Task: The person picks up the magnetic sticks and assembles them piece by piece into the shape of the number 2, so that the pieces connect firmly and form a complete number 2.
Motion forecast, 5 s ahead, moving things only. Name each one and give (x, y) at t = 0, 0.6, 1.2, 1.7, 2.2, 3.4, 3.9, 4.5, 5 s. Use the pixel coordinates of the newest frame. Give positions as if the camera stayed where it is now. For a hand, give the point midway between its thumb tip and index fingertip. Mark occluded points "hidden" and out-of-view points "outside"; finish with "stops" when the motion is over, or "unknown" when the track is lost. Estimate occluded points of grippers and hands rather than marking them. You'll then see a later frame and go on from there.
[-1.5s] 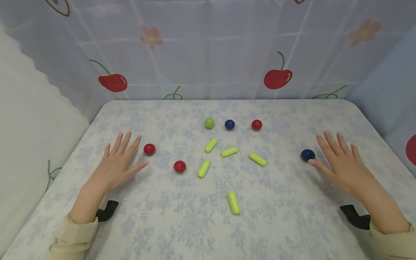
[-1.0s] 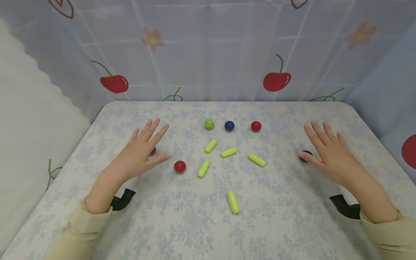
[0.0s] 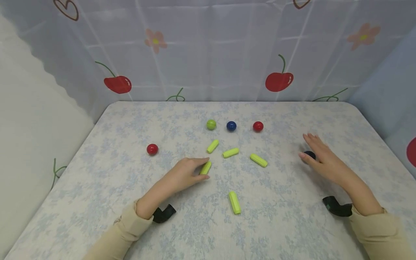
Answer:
lime green magnetic stick: (206, 168) (207, 167) (217, 163) stops
blue magnetic ball: (309, 156) (310, 156) (299, 153) (267, 157) (235, 166) stops
red magnetic ball: (180, 165) (180, 165) (180, 165) (180, 165) (180, 165) hidden (181, 164) (195, 162) (201, 163)
left hand: (211, 168) (209, 168) (219, 164) (220, 167) (220, 166) (214, 161) (186, 167) (201, 166) (205, 166)
right hand: (304, 144) (305, 155) (295, 153) (265, 157) (235, 165) stops

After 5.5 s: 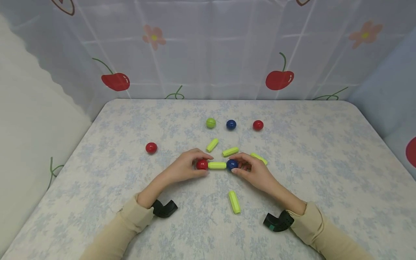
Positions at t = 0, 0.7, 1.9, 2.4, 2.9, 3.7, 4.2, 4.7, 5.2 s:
lime green magnetic stick: (235, 202) (235, 202) (235, 204) (235, 183) stops
left hand: (212, 166) (219, 166) (219, 166) (219, 166) (219, 167) (219, 167) (218, 166) (165, 140) (164, 149)
right hand: (232, 165) (239, 184) (233, 200) (237, 177) (237, 177) (234, 168) stops

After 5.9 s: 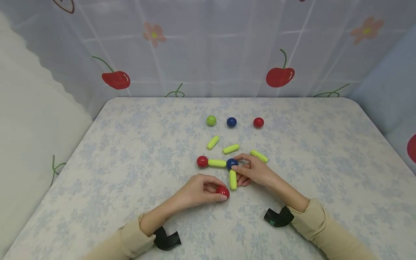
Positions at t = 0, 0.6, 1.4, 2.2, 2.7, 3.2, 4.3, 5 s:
red magnetic ball: (222, 193) (231, 195) stops
lime green magnetic stick: (213, 142) (213, 142) (213, 142) (213, 142) (213, 142) (213, 142) (208, 158) (216, 190)
left hand: (228, 193) (234, 188) (234, 186) (227, 182) (203, 143) (214, 144) (205, 160) (213, 190)

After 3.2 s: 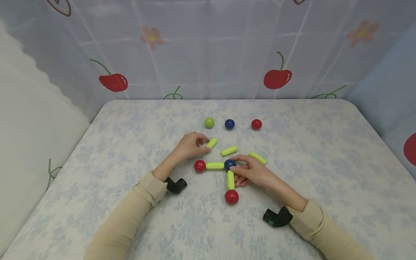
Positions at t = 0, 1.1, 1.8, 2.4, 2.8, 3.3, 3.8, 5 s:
lime green magnetic stick: (211, 144) (206, 161) (215, 193) stops
left hand: (212, 146) (203, 163) (212, 193) (213, 197) (212, 197) (212, 197) (209, 188) (213, 123)
right hand: (232, 165) (232, 165) (232, 165) (235, 165) (229, 200) (226, 199) (225, 195) (225, 195)

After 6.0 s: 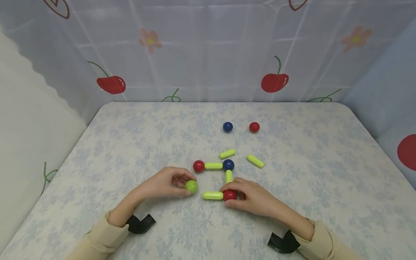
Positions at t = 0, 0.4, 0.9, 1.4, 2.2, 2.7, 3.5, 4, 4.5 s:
lime green magnetic stick: (214, 166) (214, 166) (214, 166) (214, 166) (213, 163) (216, 157) (215, 153) stops
blue magnetic ball: (229, 165) (229, 165) (229, 165) (229, 165) (228, 162) (229, 155) (229, 151) stops
red magnetic ball: (199, 166) (199, 166) (199, 166) (199, 166) (199, 164) (202, 157) (201, 154) stops
lime green magnetic stick: (229, 177) (229, 177) (229, 177) (229, 177) (229, 176) (231, 163) stops
red magnetic ball: (229, 195) (230, 195) (231, 193) (230, 194) (230, 192) (231, 187) (232, 178) stops
lime green magnetic stick: (213, 196) (213, 196) (213, 193) (213, 193) (213, 192) (213, 183) (217, 179) stops
green magnetic ball: (191, 187) (196, 194) (197, 193) (197, 193) (197, 192) (201, 182) stops
lime green magnetic stick: (228, 154) (228, 154) (228, 154) (228, 154) (236, 146) (221, 182) (205, 197) (201, 198) (201, 197)
left hand: (195, 187) (200, 195) (201, 194) (201, 194) (201, 193) (204, 183) (205, 179) stops
right hand: (224, 198) (224, 198) (224, 194) (233, 153) (239, 148) (220, 175) (203, 202) stops

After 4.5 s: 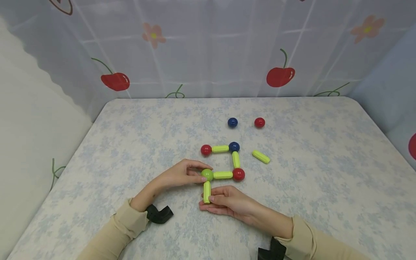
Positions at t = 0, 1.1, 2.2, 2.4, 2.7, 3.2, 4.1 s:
red magnetic ball: (259, 123) (259, 123) (265, 121) (263, 130) (246, 157) (220, 197) (208, 207)
right hand: (207, 198) (266, 116) (267, 118) (266, 127) (248, 154) (221, 194) (208, 199)

